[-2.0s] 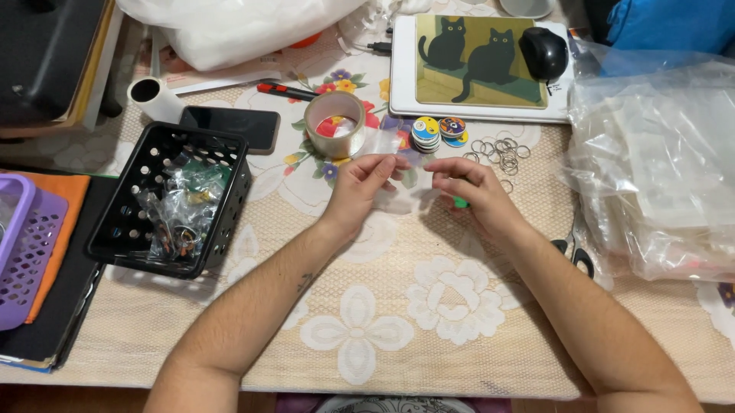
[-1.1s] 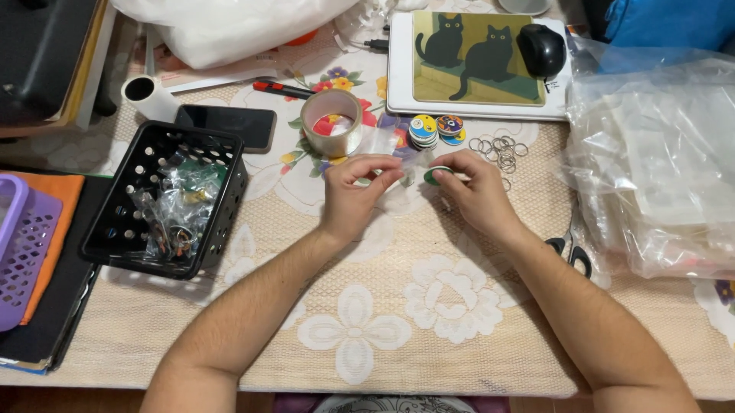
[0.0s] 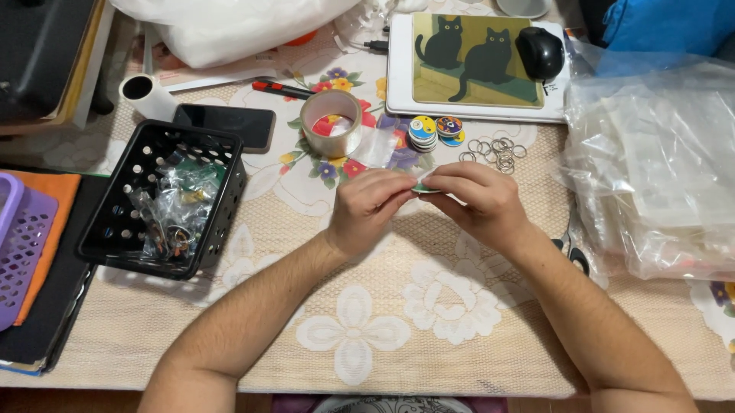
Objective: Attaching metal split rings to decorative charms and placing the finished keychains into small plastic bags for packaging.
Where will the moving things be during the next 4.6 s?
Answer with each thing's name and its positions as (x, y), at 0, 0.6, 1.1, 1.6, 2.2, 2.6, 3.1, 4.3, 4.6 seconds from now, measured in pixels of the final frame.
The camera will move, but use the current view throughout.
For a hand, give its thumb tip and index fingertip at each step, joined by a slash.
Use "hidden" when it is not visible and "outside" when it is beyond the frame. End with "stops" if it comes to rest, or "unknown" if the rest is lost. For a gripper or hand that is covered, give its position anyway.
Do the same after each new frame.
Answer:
green round charm keychain: (423, 188) (425, 181) (400, 211) (407, 215) (157, 249) (160, 242) stops
small clear plastic bag: (411, 193) (407, 194) (404, 200) (410, 210) (160, 240) (146, 218) stops
blue and yellow round charm: (423, 127) (423, 127) (423, 127) (423, 127) (423, 127) (423, 127) hidden hidden (423, 185)
metal split ring: (504, 187) (504, 187) (504, 187) (504, 187) (504, 187) (504, 187) hidden (504, 184) (457, 180)
left hand: (414, 189)/(419, 185) (404, 178)/(415, 175) (402, 168)/(416, 168) (426, 205)/(427, 194) (167, 229)/(165, 213) (302, 215)/(292, 220) (422, 142)/(432, 135) (437, 138)/(456, 144) (425, 191)/(416, 176)
right hand: (428, 185)/(426, 179) (427, 187)/(424, 168) (427, 187)/(429, 165) (448, 175)/(458, 153) (493, 136)/(507, 122) (505, 141)/(506, 135) (478, 175)/(475, 166) (502, 190)/(505, 192) (457, 179)/(458, 169)

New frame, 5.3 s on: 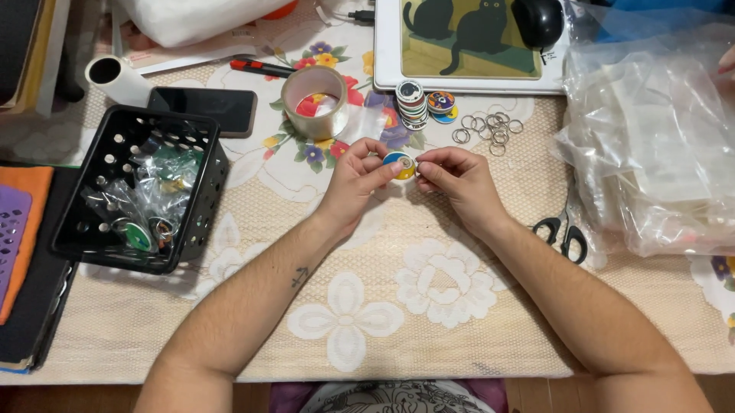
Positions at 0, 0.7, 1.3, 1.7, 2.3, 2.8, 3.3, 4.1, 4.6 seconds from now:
blue and yellow round charm: (399, 165) (404, 172) (408, 175) stops
left hand: (399, 165)/(389, 155) (398, 163)/(403, 153) (405, 174)/(409, 166) (409, 178)/(409, 168) (413, 179)/(410, 169) (412, 180)/(411, 171) (412, 182)/(410, 175) (412, 177)/(413, 161) (416, 180)/(413, 163)
right hand: (421, 166)/(419, 159) (422, 166)/(421, 158) (426, 165)/(425, 158) (425, 169)/(425, 161) (424, 171)/(422, 166) (424, 171)/(422, 169) (423, 173)/(422, 170) (424, 172)/(423, 165) (423, 179)/(413, 173)

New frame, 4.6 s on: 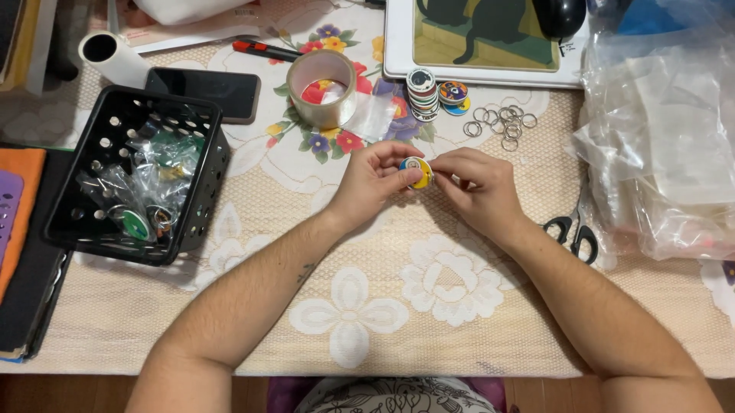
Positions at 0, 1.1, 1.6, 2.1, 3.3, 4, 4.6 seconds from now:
blue and yellow round charm: (416, 172) (421, 161) (439, 157) (447, 153) hidden hidden (457, 161)
metal split ring: (433, 173) (438, 149) (451, 142) (458, 135) hidden hidden hidden
small clear plastic bag: hidden hidden hidden (367, 115) (368, 124) (397, 166) (401, 164)
left hand: (425, 173)/(422, 156) (409, 163)/(415, 138) (414, 167)/(418, 146) (367, 146)/(365, 133) (363, 122)/(359, 119) (406, 157)/(415, 124) (399, 133)/(405, 127)
right hand: (432, 173)/(423, 166) (456, 144)/(440, 140) (452, 139)/(450, 134) (465, 133)/(462, 131) (373, 110)/(367, 109) (422, 156)/(417, 166) (422, 154)/(425, 153)

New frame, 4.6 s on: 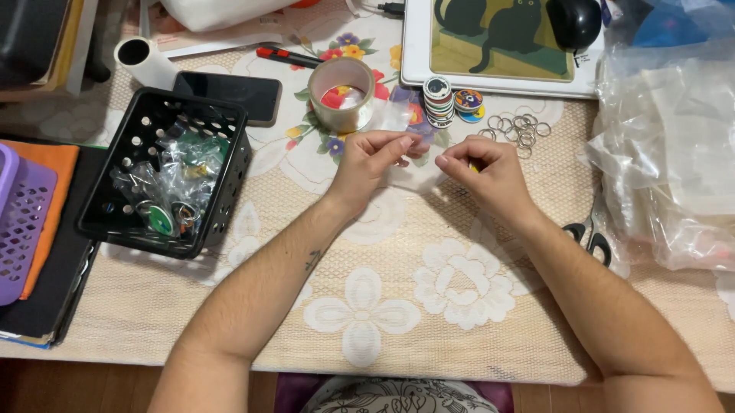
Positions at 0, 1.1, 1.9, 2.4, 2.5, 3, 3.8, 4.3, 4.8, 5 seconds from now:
blue and yellow round charm: (472, 168) (442, 156) (442, 158) (429, 157) (431, 155) (419, 170) (421, 176) (313, 172) (177, 166) (192, 180)
metal split ring: hidden hidden hidden (442, 149) (446, 149) (440, 154) (431, 161) hidden hidden hidden
small clear plastic bag: (416, 170) (425, 170) (428, 169) (423, 168) (423, 166) (422, 160) (419, 169) (435, 169) (169, 155) (186, 168)
left hand: (416, 139)/(422, 134) (431, 162)/(438, 151) (434, 168)/(443, 149) (429, 159)/(434, 144) (427, 153)/(432, 137) (423, 142)/(429, 132) (428, 155)/(408, 110) (438, 176)/(456, 120) (140, 148)/(144, 107) (162, 167)/(171, 131)
right hand: (437, 160)/(440, 159) (451, 155)/(451, 148) (449, 153)/(454, 145) (440, 158)/(439, 152) (444, 158)/(451, 134) (445, 156)/(453, 142) (449, 145)/(447, 147) (439, 160)/(445, 151) (439, 165)/(438, 159) (436, 169)/(434, 162)

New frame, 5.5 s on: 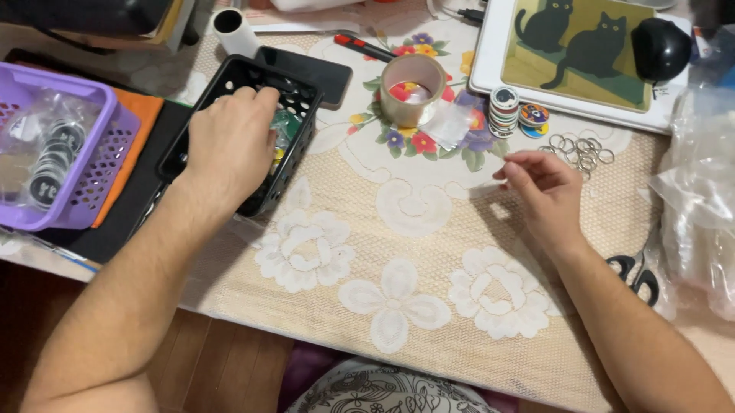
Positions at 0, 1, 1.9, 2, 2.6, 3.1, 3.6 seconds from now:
small clear plastic bag: (279, 140) (259, 147) stops
purple and orange round charm: (533, 114) (533, 114) (539, 123) (539, 124) (516, 139) (463, 166) (476, 174)
metal split ring: hidden hidden (561, 141) (561, 141) (567, 126) (495, 165) (501, 168)
left hand: (266, 140)/(269, 109) (506, 98)/(497, 106) (527, 131)/(535, 120) (529, 135)/(536, 121) (522, 133)/(526, 120) (470, 174)/(466, 156) (475, 168)/(485, 169)
right hand: (503, 163)/(507, 154) (590, 133)/(590, 137) (557, 142)/(569, 140) (557, 142)/(571, 139) (570, 125)/(576, 112) (500, 166)/(494, 158) (508, 167)/(507, 160)

